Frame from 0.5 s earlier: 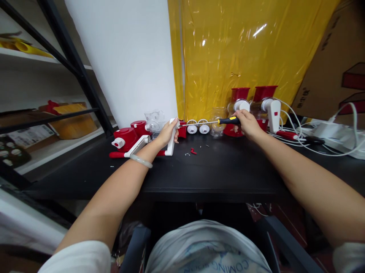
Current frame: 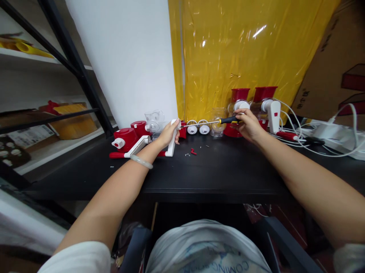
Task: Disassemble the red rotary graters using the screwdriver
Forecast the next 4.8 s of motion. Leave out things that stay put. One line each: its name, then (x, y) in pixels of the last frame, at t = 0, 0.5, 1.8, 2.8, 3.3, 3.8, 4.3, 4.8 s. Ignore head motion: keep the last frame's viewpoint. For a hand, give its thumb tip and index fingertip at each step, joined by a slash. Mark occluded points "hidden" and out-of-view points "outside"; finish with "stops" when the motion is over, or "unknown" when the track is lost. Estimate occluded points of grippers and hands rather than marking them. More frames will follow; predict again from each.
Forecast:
right hand: (234, 117)/(237, 113) (237, 108)/(237, 115) (227, 112)/(231, 115) (232, 109)/(234, 119) (235, 113)/(235, 117) (231, 116)/(233, 117) (232, 112)/(232, 119) (236, 110)/(233, 119)

